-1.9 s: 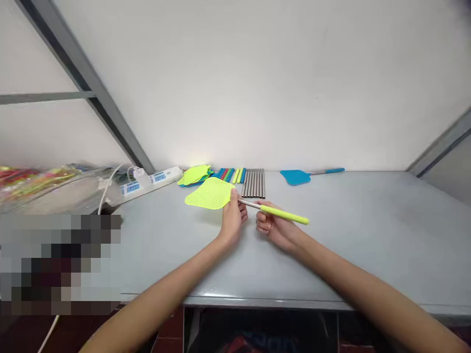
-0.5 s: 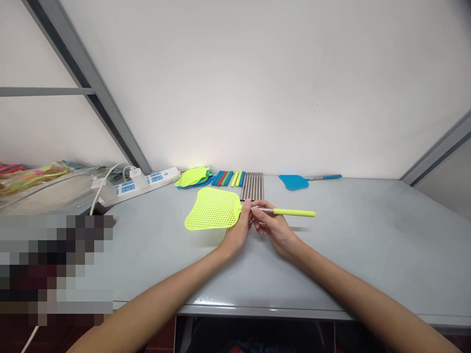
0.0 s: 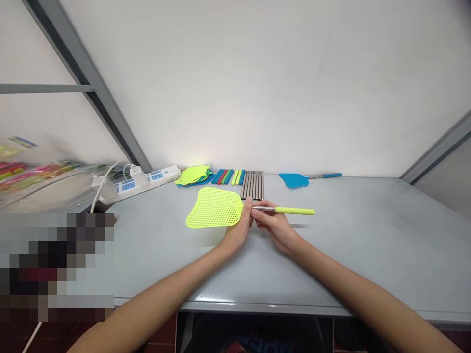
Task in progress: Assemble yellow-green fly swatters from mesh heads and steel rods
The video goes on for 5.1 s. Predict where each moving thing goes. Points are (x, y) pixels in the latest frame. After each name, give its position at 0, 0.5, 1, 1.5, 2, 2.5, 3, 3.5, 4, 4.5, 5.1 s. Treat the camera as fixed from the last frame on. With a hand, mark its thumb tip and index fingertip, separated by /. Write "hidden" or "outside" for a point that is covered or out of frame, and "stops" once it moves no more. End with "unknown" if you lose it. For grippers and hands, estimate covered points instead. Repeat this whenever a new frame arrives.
left hand: (253, 201)/(261, 223) (252, 202)/(249, 219) (256, 204)/(260, 217) (255, 201)/(262, 212) (254, 199)/(256, 216) (254, 198)/(251, 215) (253, 197)/(247, 214) (248, 196)/(246, 218) (249, 197)/(252, 219) (248, 198)/(255, 218) (257, 202)/(258, 219)
right hand: (254, 212)/(252, 208) (254, 212)/(252, 209) (256, 207)/(256, 216) (254, 202)/(259, 214) (256, 200)/(258, 209) (260, 198)/(262, 205) (264, 199)/(266, 203) (260, 201)/(256, 216) (261, 201)/(258, 220) stops

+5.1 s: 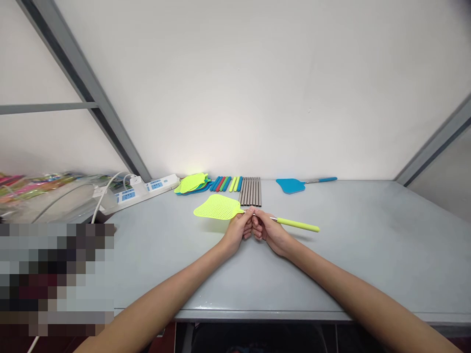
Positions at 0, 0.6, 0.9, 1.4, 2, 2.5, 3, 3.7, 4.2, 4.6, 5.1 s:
left hand: (254, 208)/(255, 225) (252, 207)/(255, 224) (252, 206)/(251, 223) (254, 202)/(247, 219) (253, 204)/(250, 222) stops
right hand: (257, 209)/(258, 224) (257, 210)/(257, 224) (255, 211)/(262, 222) (258, 206)/(267, 217) (259, 210)/(270, 220) (258, 213)/(268, 220) (257, 213)/(268, 221) (258, 212)/(268, 220) (255, 210)/(263, 223) stops

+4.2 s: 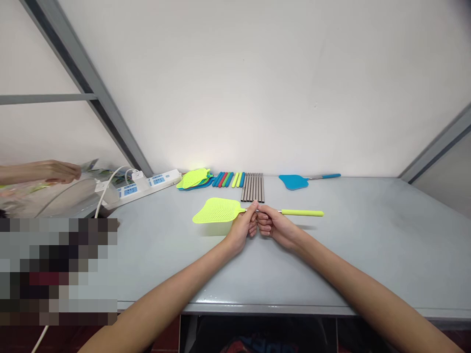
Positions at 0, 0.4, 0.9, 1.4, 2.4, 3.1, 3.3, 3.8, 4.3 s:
yellow-green fly swatter with steel rod: (252, 211) (251, 211) (252, 209) (253, 209) (251, 205) (251, 201) (252, 200) (247, 205) (245, 210)
left hand: (257, 203)/(252, 220) (256, 204)/(253, 223) (257, 203)/(253, 222) (256, 202)/(261, 220) (255, 201)/(248, 217) (250, 191)/(243, 210) (252, 192)/(244, 210) (237, 193)/(245, 214) (255, 202)/(257, 223)
right hand: (259, 206)/(267, 219) (259, 206)/(266, 220) (261, 205)/(266, 219) (260, 204)/(264, 221) (262, 205)/(271, 215) (267, 199)/(279, 210) (269, 198)/(281, 209) (266, 204)/(276, 217) (260, 206)/(266, 225)

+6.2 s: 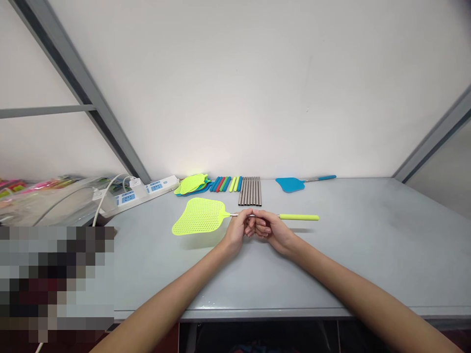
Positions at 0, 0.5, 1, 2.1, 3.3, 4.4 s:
left hand: (252, 209)/(250, 228) (251, 209)/(250, 228) (251, 210)/(250, 228) (254, 211)/(249, 222) (255, 212)/(256, 233) (256, 214)/(265, 234)

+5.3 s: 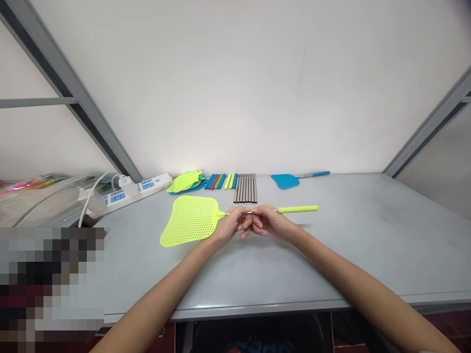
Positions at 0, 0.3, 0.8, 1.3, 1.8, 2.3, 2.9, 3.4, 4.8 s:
yellow-green fly swatter with steel rod: (235, 213) (235, 213) (235, 211) (235, 207) (237, 204) (237, 202) (236, 201) (236, 199) (219, 215)
left hand: (250, 209)/(251, 228) (250, 208)/(243, 227) (250, 207)/(243, 224) (249, 203)/(241, 216) (248, 200)/(239, 214) (245, 197)/(235, 212) (241, 197)/(229, 211) (237, 195)/(226, 209) (251, 207)/(251, 230)
right hand: (254, 209)/(263, 227) (254, 209)/(267, 222) (254, 208)/(266, 221) (256, 202)/(270, 215) (262, 198)/(276, 210) (265, 196)/(280, 208) (267, 194)/(282, 206) (270, 193)/(285, 204) (253, 206)/(260, 228)

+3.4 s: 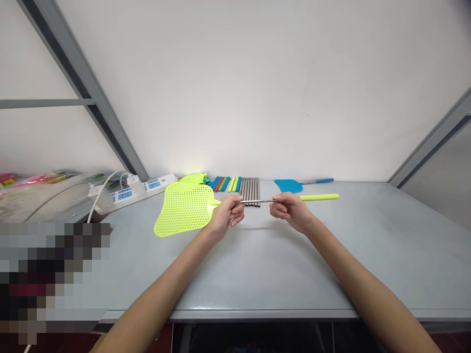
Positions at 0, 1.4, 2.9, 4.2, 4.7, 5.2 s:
yellow-green fly swatter with steel rod: (241, 202) (223, 217) stops
left hand: (242, 198)/(230, 211) (254, 210)/(254, 233) (255, 210)/(261, 231) stops
right hand: (274, 197)/(289, 209) (257, 210)/(263, 232) (258, 211)/(263, 231) (258, 210)/(260, 232) (259, 211)/(262, 232) (257, 211)/(257, 232)

